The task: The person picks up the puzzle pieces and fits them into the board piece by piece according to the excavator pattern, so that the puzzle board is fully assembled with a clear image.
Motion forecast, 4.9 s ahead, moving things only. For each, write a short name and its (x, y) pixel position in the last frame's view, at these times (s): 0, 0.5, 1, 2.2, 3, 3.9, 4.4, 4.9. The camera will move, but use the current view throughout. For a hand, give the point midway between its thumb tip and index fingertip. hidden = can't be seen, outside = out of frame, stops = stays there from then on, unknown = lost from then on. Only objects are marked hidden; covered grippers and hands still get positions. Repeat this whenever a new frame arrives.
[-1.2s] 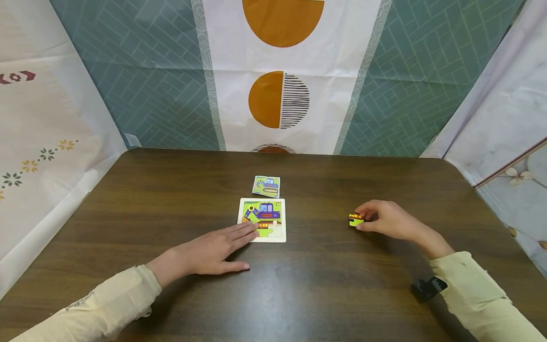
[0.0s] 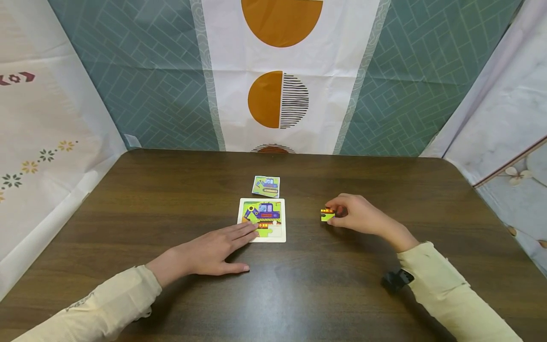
green and orange jigsaw piece: (327, 215) (312, 217) (303, 219) (277, 228) stops
right hand: (326, 216) (311, 218) (300, 220) (273, 231) stops

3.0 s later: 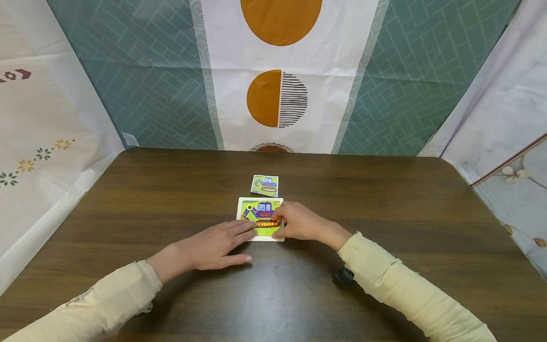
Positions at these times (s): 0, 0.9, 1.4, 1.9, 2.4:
left hand: (251, 247) (263, 248) stops

